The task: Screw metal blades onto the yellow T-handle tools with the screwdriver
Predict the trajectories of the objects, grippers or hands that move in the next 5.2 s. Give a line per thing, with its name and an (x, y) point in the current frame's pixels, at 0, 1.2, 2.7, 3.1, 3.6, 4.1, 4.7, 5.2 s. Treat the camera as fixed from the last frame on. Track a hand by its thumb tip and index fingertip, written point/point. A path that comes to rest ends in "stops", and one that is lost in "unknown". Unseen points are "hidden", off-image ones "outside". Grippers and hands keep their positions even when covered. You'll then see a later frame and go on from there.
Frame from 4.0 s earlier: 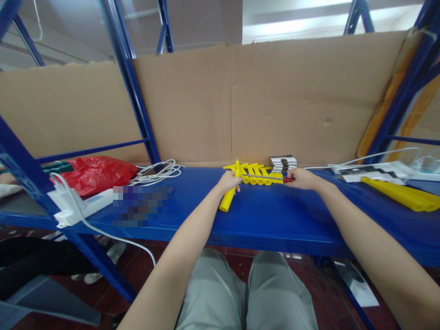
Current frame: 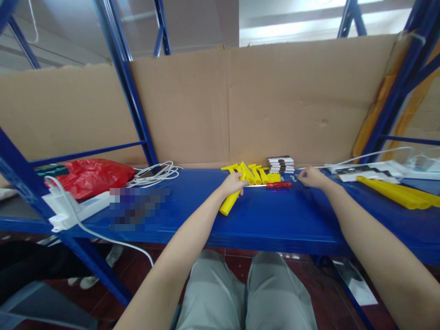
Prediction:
red-handled screwdriver: (270, 185) (270, 185) (269, 177) (271, 173) stops
left hand: (246, 184)/(248, 184) (246, 183)/(244, 184) (237, 177)/(232, 168) stops

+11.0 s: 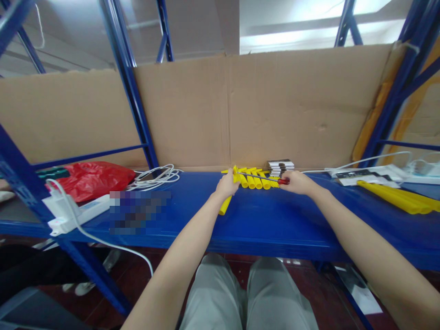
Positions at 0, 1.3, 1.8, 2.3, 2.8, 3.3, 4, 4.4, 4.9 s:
yellow T-handle scraper tool: (229, 192) (229, 191) (229, 191) (229, 190) (233, 191) (238, 191) (242, 191) stops
red-handled screwdriver: (270, 180) (271, 180) (272, 179) (270, 191) (265, 194) (268, 193) stops
left hand: (238, 183)/(236, 175) (238, 183)/(236, 175) (238, 182)/(235, 173) (237, 181)/(235, 172) (244, 183)/(243, 172) (250, 186)/(251, 174) (253, 189)/(254, 179) stops
right hand: (280, 184)/(284, 186) (280, 185)/(284, 187) (283, 184)/(285, 184) (277, 196)/(286, 194) (269, 200)/(271, 198) (265, 193)/(267, 192) (261, 184)/(262, 184) (258, 181)/(261, 182) (258, 180)/(262, 182)

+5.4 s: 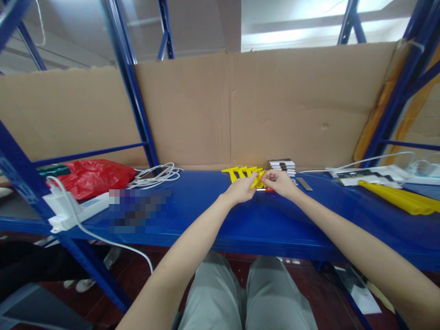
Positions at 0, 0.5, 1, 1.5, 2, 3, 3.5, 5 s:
yellow T-handle scraper tool: (243, 191) (243, 190) (243, 190) (243, 190) (243, 190) (237, 191) (237, 191) (280, 183)
left hand: (255, 188)/(258, 177) (255, 188)/(258, 177) (256, 189)/(260, 178) (255, 186)/(258, 174) (253, 186)/(258, 174) (250, 184)/(251, 172) (250, 184)/(251, 173) (290, 174)/(297, 175)
right hand: (259, 179)/(264, 181) (261, 180)/(264, 181) (263, 179)/(264, 183) (261, 177)/(262, 180) (259, 176)/(263, 179) (297, 179)/(298, 182) (298, 186)/(297, 188) (293, 173)/(294, 174)

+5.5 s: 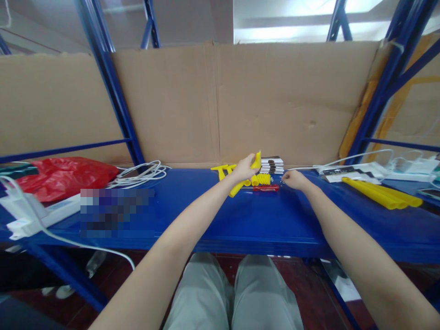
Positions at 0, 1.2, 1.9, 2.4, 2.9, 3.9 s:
yellow T-handle scraper tool: (245, 178) (234, 186) stops
left hand: (259, 170)/(260, 160) (247, 187)/(257, 182) (241, 183)/(250, 177) stops
right hand: (284, 180)/(283, 183) (278, 186)/(270, 181) (257, 181)/(257, 182) (281, 169)/(280, 170) (290, 178)/(297, 178) unknown

